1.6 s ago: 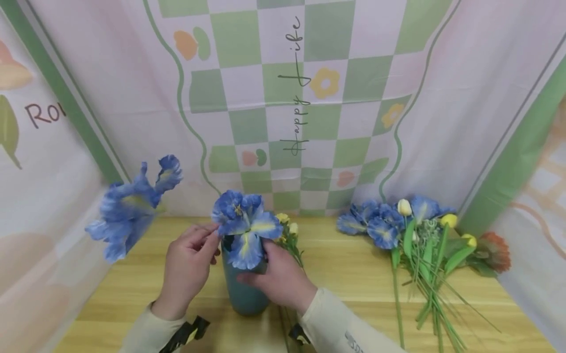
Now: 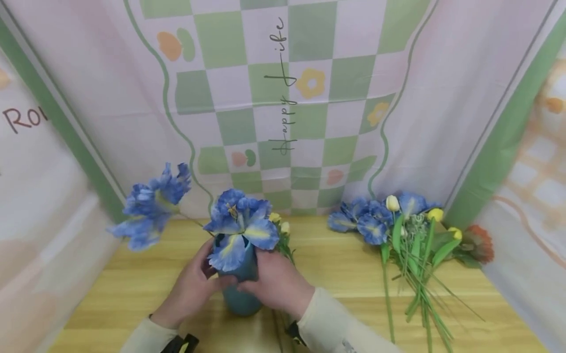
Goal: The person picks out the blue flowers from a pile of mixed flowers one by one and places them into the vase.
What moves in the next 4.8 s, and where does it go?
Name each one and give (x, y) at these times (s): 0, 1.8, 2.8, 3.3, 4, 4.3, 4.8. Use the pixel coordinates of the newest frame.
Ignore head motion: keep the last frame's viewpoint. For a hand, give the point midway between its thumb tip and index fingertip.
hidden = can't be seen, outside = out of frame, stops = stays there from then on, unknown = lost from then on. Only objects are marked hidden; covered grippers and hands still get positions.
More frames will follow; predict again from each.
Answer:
blue iris flower: hidden (414, 179) (290, 193) (241, 224) (124, 198) (71, 197) (179, 201)
left hand: (240, 252) (233, 255) (291, 286) (285, 269) (194, 225) (167, 214) (212, 244)
right hand: (258, 259) (412, 225) (310, 259) (284, 287) (268, 267) (260, 264) (260, 263)

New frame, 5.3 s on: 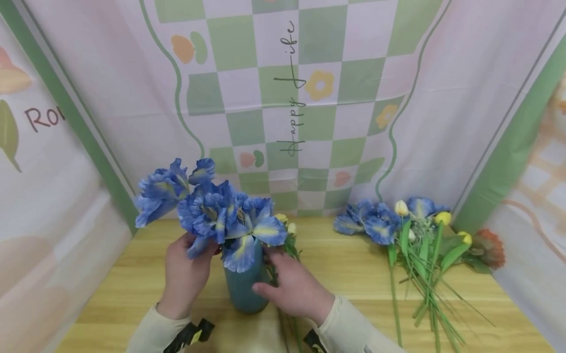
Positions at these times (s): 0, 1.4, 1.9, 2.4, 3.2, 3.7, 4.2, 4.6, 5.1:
blue iris flower: (208, 216) (200, 233) stops
blue iris flower: (381, 225) (381, 225) (381, 225) (381, 225) (381, 225) (381, 225) (381, 225) (389, 215) (367, 188)
pale yellow tulip: (405, 239) (405, 239) (401, 235) (431, 194) (288, 247) (289, 258) stops
left hand: (227, 242) (246, 260) (242, 260) (242, 259) (246, 259) (247, 260) (246, 259) (246, 259) (249, 292)
right hand: (269, 263) (411, 262) (418, 259) (431, 218) (300, 259) (323, 259) (427, 255) (426, 244) (375, 229)

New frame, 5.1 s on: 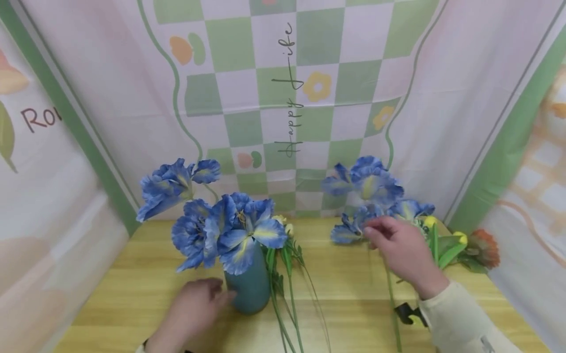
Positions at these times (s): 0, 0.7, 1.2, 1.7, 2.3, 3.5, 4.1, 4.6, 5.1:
blue iris flower: (365, 185) (240, 245) hidden hidden (170, 233) (210, 233) stops
blue iris flower: (348, 229) (348, 229) (348, 229) (348, 229) (348, 229) (348, 229) (348, 229) (354, 229) (344, 191)
left hand: (247, 294) (265, 301) unknown
right hand: (373, 229) (280, 288) (278, 275) (272, 267) (260, 248) (260, 251) (335, 250) (395, 247) (376, 226)

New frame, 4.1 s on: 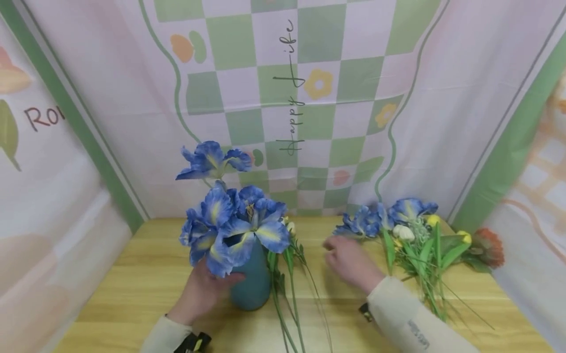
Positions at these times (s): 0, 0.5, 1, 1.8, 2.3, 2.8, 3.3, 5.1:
blue iris flower: (357, 224) (356, 228) (349, 190) (298, 210) (261, 234) (141, 200) (124, 230) (195, 232)
left hand: (251, 261) (250, 261) (248, 259) (293, 288) (276, 281) (226, 238) (219, 234) (227, 249)
right hand: (337, 249) (397, 246) (378, 225) (299, 266) (285, 271) (273, 272) (272, 272) (256, 261)

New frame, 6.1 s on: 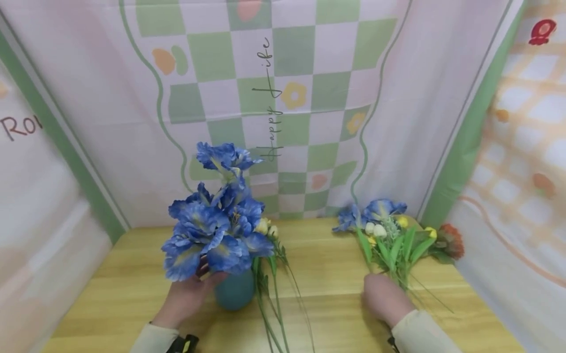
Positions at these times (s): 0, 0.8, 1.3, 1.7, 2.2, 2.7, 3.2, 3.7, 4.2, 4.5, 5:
blue iris flower: (350, 219) (350, 219) (350, 219) (350, 219) (345, 222) (384, 183) (337, 182) (236, 229) (133, 218) (52, 234) (45, 246)
left hand: (231, 256) (231, 256) (231, 257) (231, 256) (231, 257) (231, 256) (256, 316) (277, 291) (230, 261) (198, 237) (188, 232)
right hand: (379, 291) (385, 286) (410, 277) unknown

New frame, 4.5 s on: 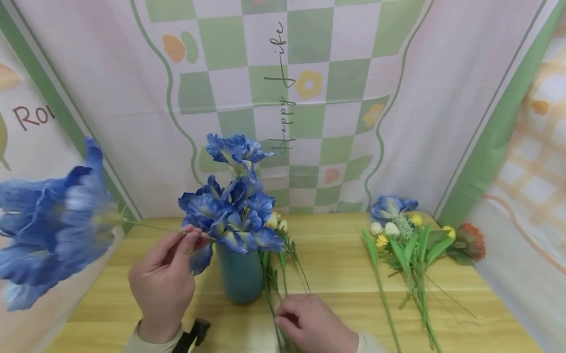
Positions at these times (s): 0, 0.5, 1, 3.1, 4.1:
blue iris flower: (60, 227) (53, 239) (181, 224) (212, 231) (212, 231)
white tulip: (375, 264) (375, 264) (375, 264) hidden (285, 265)
left hand: (208, 233) (197, 227) (237, 240) (245, 251) (246, 250)
right hand: (286, 322) (285, 328) (280, 305) unknown

